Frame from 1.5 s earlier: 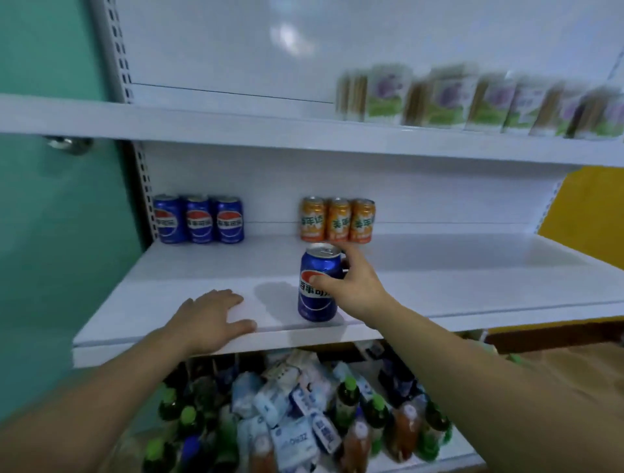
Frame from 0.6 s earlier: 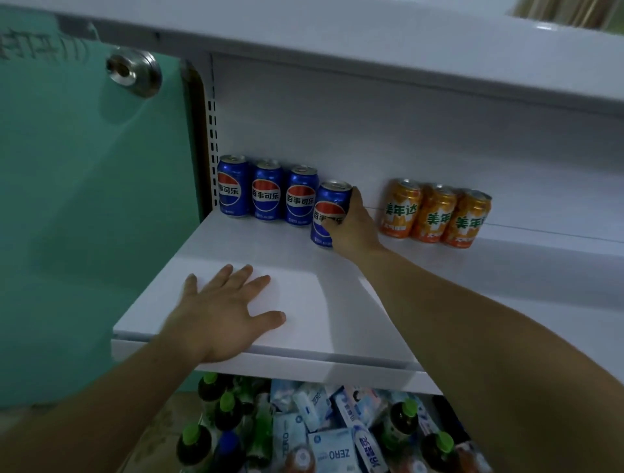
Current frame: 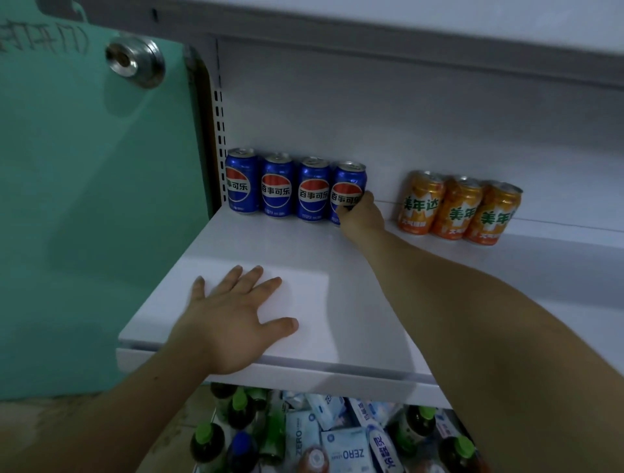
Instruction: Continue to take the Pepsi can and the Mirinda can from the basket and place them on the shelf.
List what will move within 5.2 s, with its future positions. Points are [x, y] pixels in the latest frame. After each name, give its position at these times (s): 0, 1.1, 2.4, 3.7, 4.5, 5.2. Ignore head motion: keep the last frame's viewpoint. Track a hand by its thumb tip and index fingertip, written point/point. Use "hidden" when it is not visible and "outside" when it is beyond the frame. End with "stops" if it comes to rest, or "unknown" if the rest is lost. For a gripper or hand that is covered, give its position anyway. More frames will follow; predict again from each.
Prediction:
blue Pepsi can: hidden hidden outside [492, 323] [298, 220] [236, 196]
left hand: [293, 315]/[278, 270] outside outside [418, 365]/[381, 301] [321, 311]/[302, 267] [318, 310]/[302, 261]

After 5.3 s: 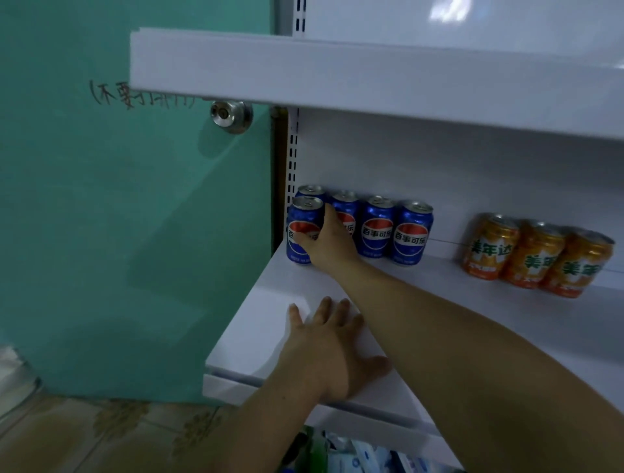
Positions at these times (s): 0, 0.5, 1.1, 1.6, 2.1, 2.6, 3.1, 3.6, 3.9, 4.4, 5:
blue Pepsi can: outside outside outside outside outside outside outside hidden outside [537, 369] [348, 250]
left hand: [389, 354]/[367, 299] [417, 360]/[380, 315] unknown
right hand: [294, 231]/[320, 203] [597, 347]/outside unknown

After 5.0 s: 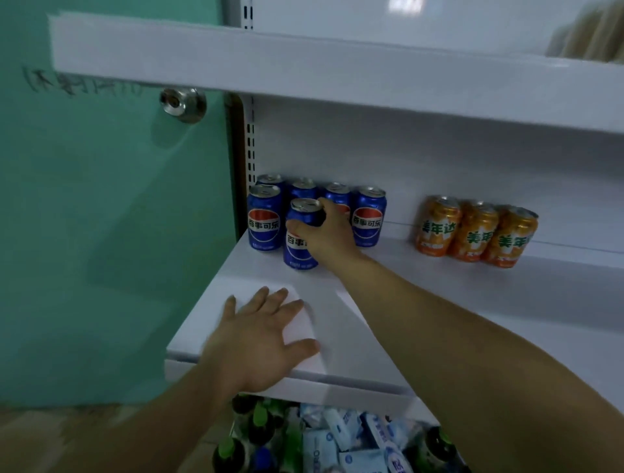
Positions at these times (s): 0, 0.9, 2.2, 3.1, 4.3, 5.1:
orange Mirinda can: outside outside outside outside outside [467, 296]
left hand: [315, 336]/[302, 290] [360, 349]/[338, 299] outside outside outside/[601, 373] [443, 349]/[403, 301]
right hand: [287, 220]/[311, 200] [468, 294]/[495, 269] outside outside outside [454, 285]/[470, 245]

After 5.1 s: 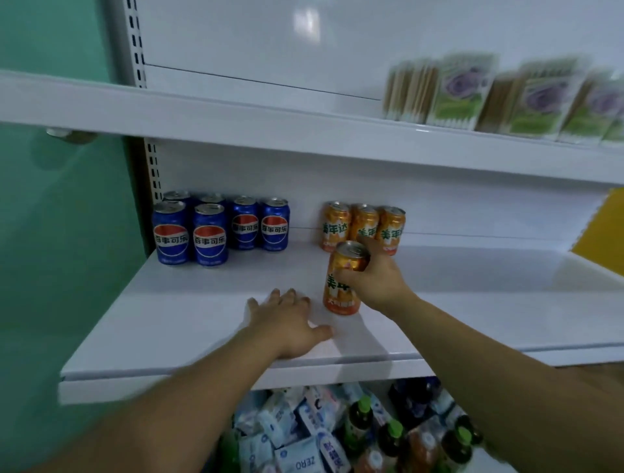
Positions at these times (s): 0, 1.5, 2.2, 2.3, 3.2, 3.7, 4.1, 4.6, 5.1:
orange Mirinda can: [345, 278] [421, 235] stops
left hand: [334, 325]/[307, 292] [401, 322]/[361, 287] [412, 328]/[378, 294] [481, 356]/[442, 312] outside outside outside outside outside
right hand: [337, 271]/[348, 238] [416, 238]/[434, 220] [500, 286]/[517, 270] [553, 310]/[572, 292] outside outside outside outside outside

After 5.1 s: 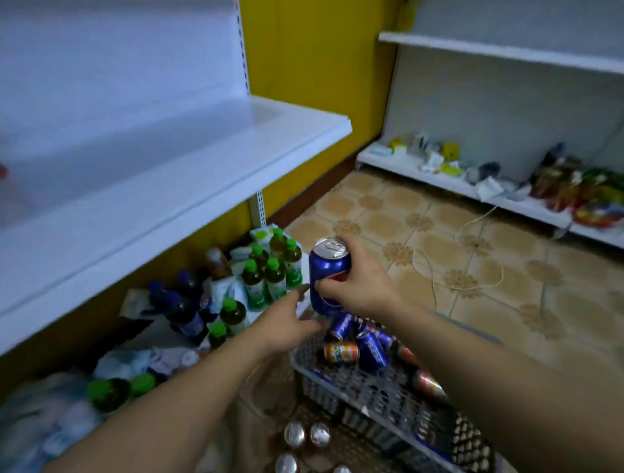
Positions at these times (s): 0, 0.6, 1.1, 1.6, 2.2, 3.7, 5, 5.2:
blue Pepsi can: [330, 275] outside outside hidden outside hidden hidden hidden
blue Pepsi can: [423, 449] [423, 449] [423, 449] [423, 449] [423, 449] [423, 449] [409, 390] [402, 348]
left hand: [328, 320]/[310, 279] outside unknown
right hand: [319, 281]/[331, 239] outside unknown

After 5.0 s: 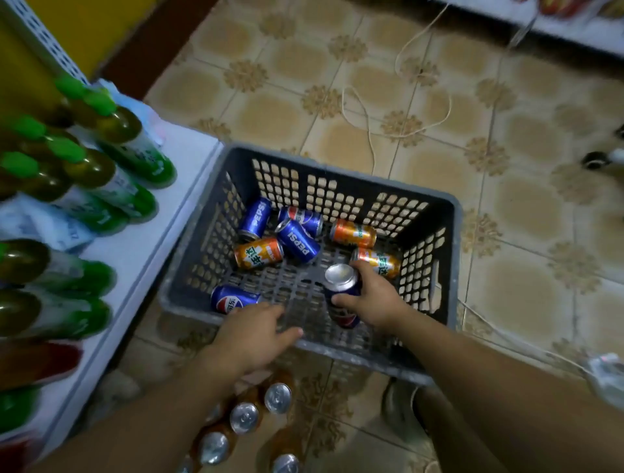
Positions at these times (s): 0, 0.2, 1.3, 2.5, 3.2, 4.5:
blue Pepsi can: [342, 295] [315, 264] hidden hidden hidden hidden
left hand: [304, 326]/[287, 311] [302, 315]/[279, 271] unknown
right hand: [331, 297]/[346, 262] [305, 258]/[326, 207] unknown

